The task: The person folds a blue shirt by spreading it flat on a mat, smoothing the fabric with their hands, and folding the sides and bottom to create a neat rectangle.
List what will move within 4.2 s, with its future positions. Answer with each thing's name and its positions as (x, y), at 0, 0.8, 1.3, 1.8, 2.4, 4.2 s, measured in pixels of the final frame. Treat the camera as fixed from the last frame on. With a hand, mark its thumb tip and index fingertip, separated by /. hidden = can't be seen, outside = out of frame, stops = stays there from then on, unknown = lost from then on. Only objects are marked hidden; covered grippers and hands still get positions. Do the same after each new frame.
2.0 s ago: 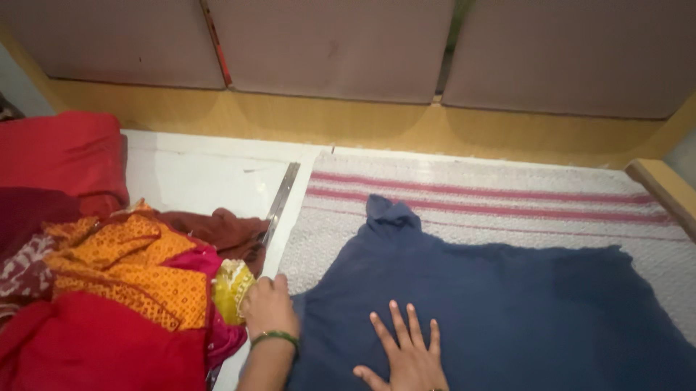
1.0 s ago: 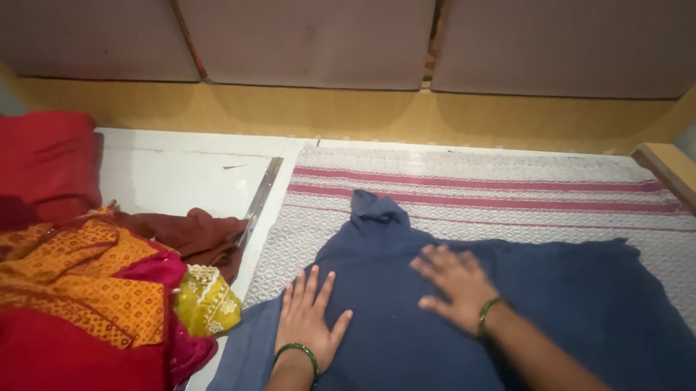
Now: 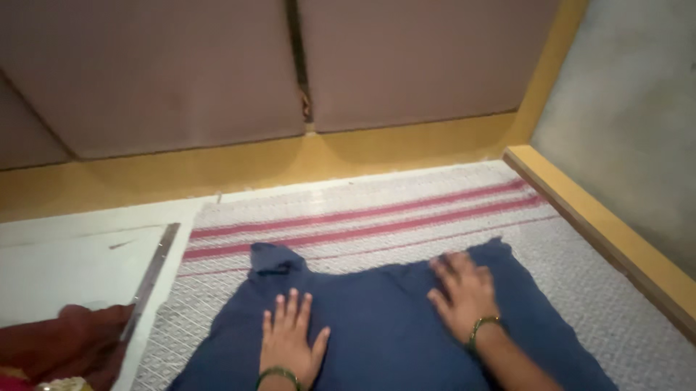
blue shirt: (386, 353) (385, 344) (393, 353) (392, 351) (386, 363) (394, 380)
left hand: (320, 331)/(299, 291) (336, 321)/(309, 281) (341, 326)/(318, 286) (412, 352)/(376, 300) outside/(449, 345) outside
right hand: (434, 293)/(437, 260) (503, 237)/(518, 234) (524, 295)/(547, 288) (540, 272)/(549, 272) (594, 382)/(624, 379) outside

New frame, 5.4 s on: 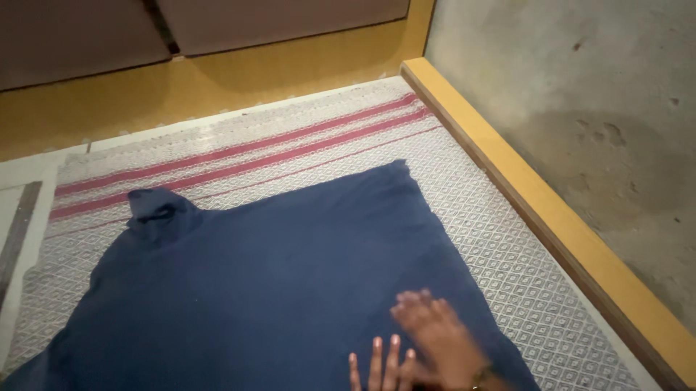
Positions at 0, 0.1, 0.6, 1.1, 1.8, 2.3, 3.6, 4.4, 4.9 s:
blue shirt: (288, 293) (288, 293) (288, 293) (288, 314) (293, 310) (291, 301) (299, 281) (290, 291) (271, 280)
left hand: (404, 363)/(399, 341) (405, 368)/(402, 347) outside/(330, 383) outside outside outside (245, 309)/(236, 275) (206, 380)/(180, 337) outside
right hand: (405, 352)/(398, 304) (440, 344)/(443, 291) outside/(466, 350) outside outside outside (362, 285)/(358, 247) (423, 301)/(437, 258) (460, 301)/(484, 290)

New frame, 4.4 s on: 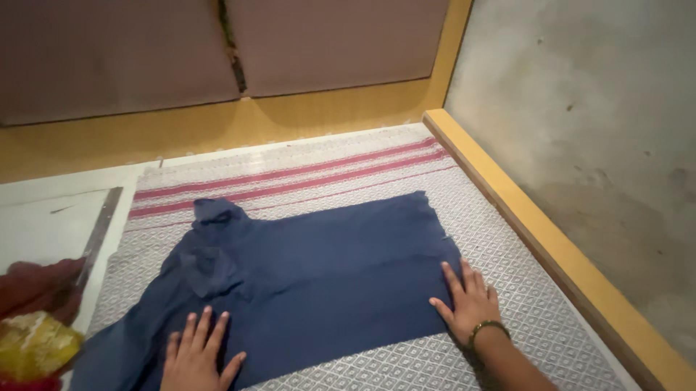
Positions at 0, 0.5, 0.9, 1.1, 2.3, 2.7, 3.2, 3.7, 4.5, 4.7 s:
blue shirt: (315, 288) (298, 279) (299, 288) (299, 282) (325, 368) (345, 347) (330, 357) (324, 357) (325, 354) (329, 352)
left hand: (238, 357)/(220, 317) (158, 384)/outside (139, 372)/(145, 378) (131, 368)/(133, 373) outside outside outside outside (273, 356)/(275, 340) (271, 355)/(266, 345)
right hand: (434, 300)/(448, 265) (467, 307)/(488, 300) (471, 303)/(476, 278) (479, 307)/(465, 281) outside outside outside outside outside outside

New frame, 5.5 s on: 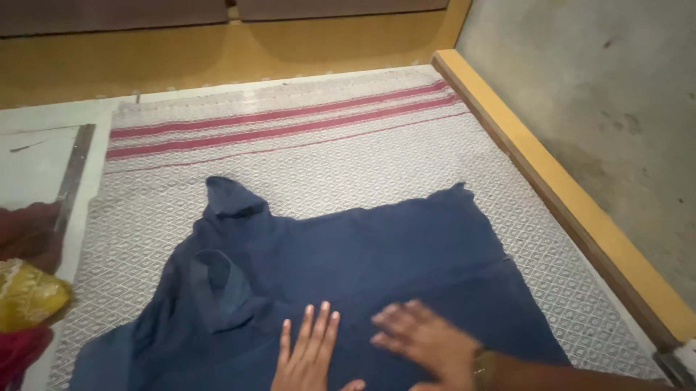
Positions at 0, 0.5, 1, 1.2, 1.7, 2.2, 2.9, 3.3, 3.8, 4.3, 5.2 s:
blue shirt: (332, 304) (332, 304) (332, 304) (332, 304) (332, 304) (332, 304) (324, 299) (330, 300) (317, 310) (328, 317) (324, 329)
left hand: (360, 376)/(332, 316) (365, 390)/(327, 314) (320, 340)/(325, 309) (316, 338)/(322, 309) (251, 385)/(253, 344) (164, 321)/(195, 325) (140, 312)/(182, 324) (142, 314)/(186, 326) (122, 320)/(171, 320) (182, 349)/(175, 324) (152, 365)/(159, 335)
right hand: (417, 378)/(383, 333) (460, 313)/(468, 263) (476, 348)/(458, 291) (493, 323)/(492, 267) (496, 339)/(490, 287) (278, 381)/(272, 351) (261, 269)/(284, 264) (239, 282)/(248, 246) outside outside outside

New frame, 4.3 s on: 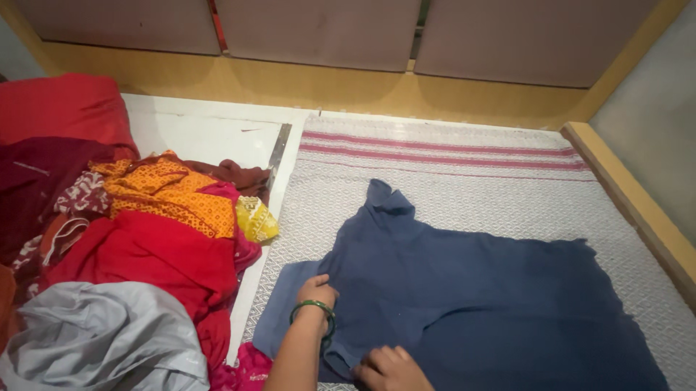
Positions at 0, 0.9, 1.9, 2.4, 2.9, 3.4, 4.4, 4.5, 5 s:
blue shirt: (446, 310) (455, 312) (452, 311) (459, 299) (459, 299) (459, 299) (455, 286) (462, 287) (482, 280)
left hand: (336, 293)/(327, 275) (321, 295)/(327, 276) (328, 367)/(341, 368) (383, 328)/(375, 293) (374, 326)/(349, 274) (371, 320)/(377, 297) (412, 270)/(411, 237) (419, 264)/(413, 228) (415, 227)/(430, 204)
right hand: (367, 377)/(357, 366) (387, 381)/(384, 366) outside/(395, 381) (377, 344)/(386, 303) (366, 343)/(379, 299) (453, 313)/(472, 280) (563, 252)/(554, 234) (569, 252)/(561, 239) (578, 256)/(572, 244)

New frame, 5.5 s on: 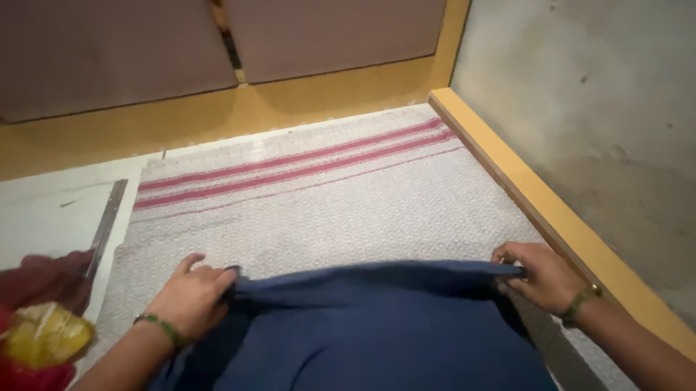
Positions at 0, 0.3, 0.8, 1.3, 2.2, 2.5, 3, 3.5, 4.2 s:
blue shirt: (353, 342) (332, 376) (336, 389) (354, 377) (351, 382) (351, 382) (351, 382) (351, 382) outside
left hand: (220, 307)/(231, 284) outside/(248, 369) outside (354, 380)/(348, 330) outside/(368, 322) outside/(368, 326) outside/(429, 320) (337, 358)/(300, 317) (146, 389)/(159, 365)
right hand: (506, 279)/(500, 266) (538, 347)/(517, 330) (551, 374)/(534, 365) (501, 286)/(510, 303) (385, 386)/(372, 334) (449, 347)/(449, 298) (463, 328)/(469, 283) (464, 328)/(468, 281) (441, 340)/(438, 301)

